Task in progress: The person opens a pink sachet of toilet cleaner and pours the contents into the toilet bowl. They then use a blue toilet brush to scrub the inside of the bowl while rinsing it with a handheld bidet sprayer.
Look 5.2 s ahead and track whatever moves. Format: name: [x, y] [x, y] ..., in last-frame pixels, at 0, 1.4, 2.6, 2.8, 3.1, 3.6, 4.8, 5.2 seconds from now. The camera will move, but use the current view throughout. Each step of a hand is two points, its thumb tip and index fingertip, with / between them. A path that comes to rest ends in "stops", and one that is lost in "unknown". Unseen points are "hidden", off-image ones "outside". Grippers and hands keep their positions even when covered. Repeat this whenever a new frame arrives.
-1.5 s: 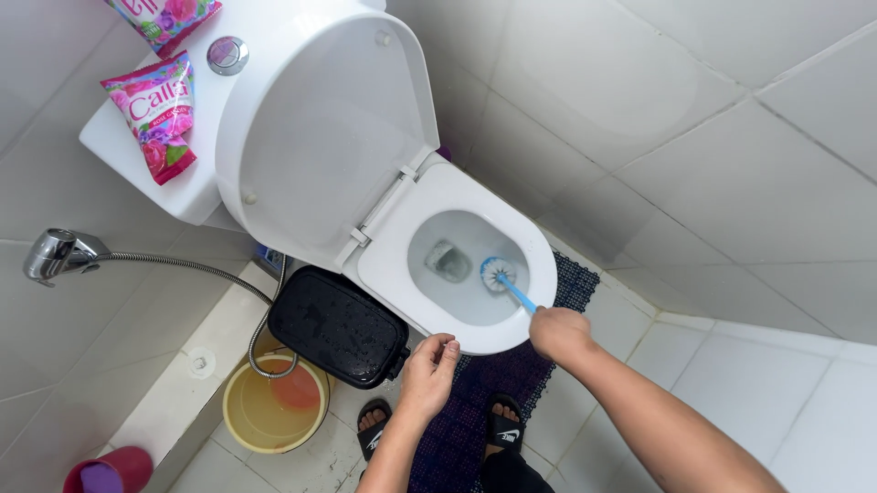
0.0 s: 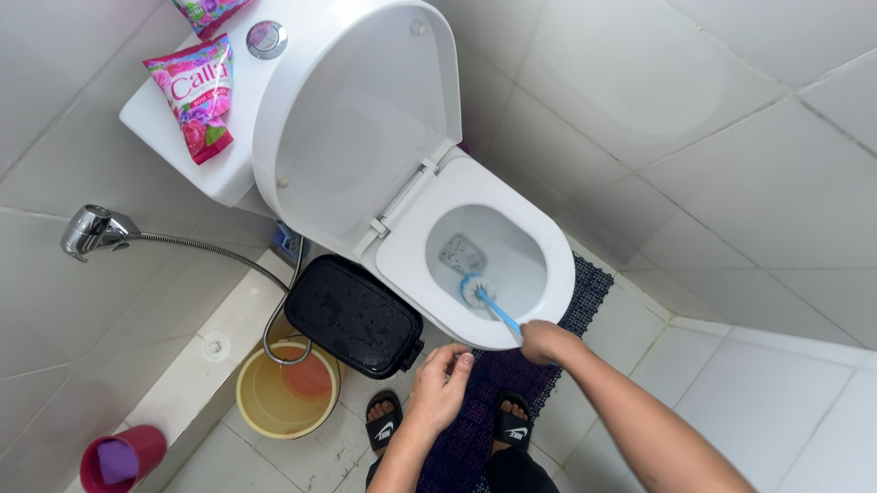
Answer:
blue toilet brush: [495, 308] [450, 301] [454, 278] [437, 276] [444, 280] [441, 288] [440, 287] [466, 293]
left hand: [469, 354]/[465, 351] [400, 439]/[401, 405] [426, 414]/[414, 392] [429, 418]/[416, 397] [425, 420]/[412, 398] [432, 376]/[425, 361] [425, 359]/[419, 347] [432, 369]/[426, 356]
right hand: [534, 343]/[525, 337] [473, 348]/[470, 332] [446, 290]/[445, 297] [430, 304]/[435, 296] [434, 301]/[431, 303] [441, 320]/[445, 309] [440, 319]/[442, 310] [497, 329]/[486, 309]

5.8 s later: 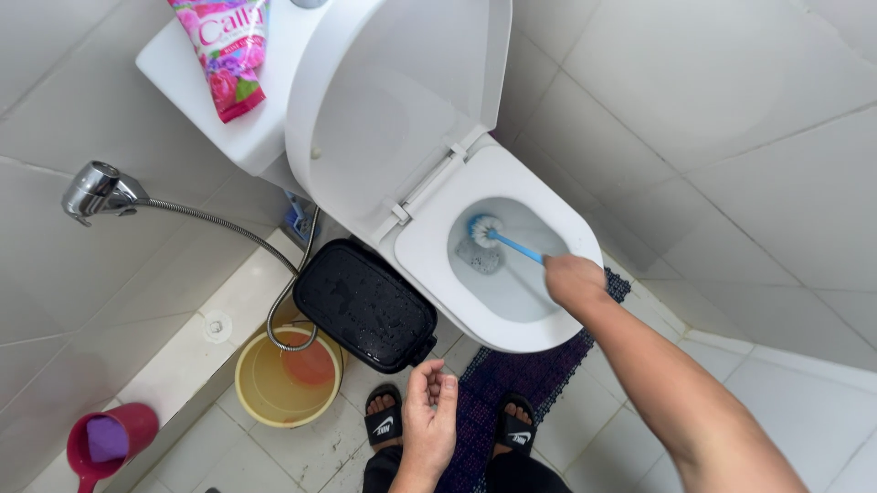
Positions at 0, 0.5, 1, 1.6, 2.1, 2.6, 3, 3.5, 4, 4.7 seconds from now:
blue toilet brush: [510, 244] [533, 233] [548, 288] [517, 330] [476, 260] [485, 248] [459, 296] [456, 316] [455, 305] [456, 325]
left hand: [453, 378]/[445, 363] [467, 377]/[460, 360] [470, 377]/[462, 360] [459, 390]/[452, 374] [438, 387]/[432, 369] [455, 391]/[447, 370] [445, 392]/[438, 373] [458, 370]/[449, 352] [465, 381]/[457, 362] [452, 422]/[444, 399]
right hand: [555, 267]/[551, 267] [593, 275]/[581, 262] [610, 325]/[597, 308] [545, 373]/[541, 376] [477, 281]/[479, 287] [489, 268]/[490, 277] [470, 328]/[474, 317] [476, 354]/[479, 332] [471, 343]/[473, 323] [459, 395]/[461, 369]

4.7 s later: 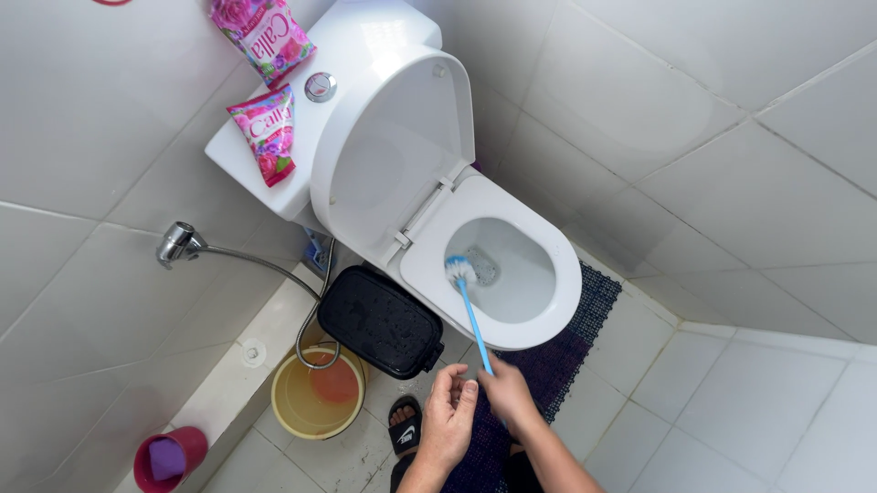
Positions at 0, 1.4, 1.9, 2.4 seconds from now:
blue toilet brush: [471, 314] [442, 320] [464, 334] [490, 336]
left hand: [474, 383]/[466, 368] [415, 405]/[413, 388] [404, 405]/[402, 389] [425, 405]/[423, 390]
right hand: [479, 370]/[480, 351] [452, 410]/[461, 375] [477, 422]/[489, 391] [503, 398]/[510, 372]

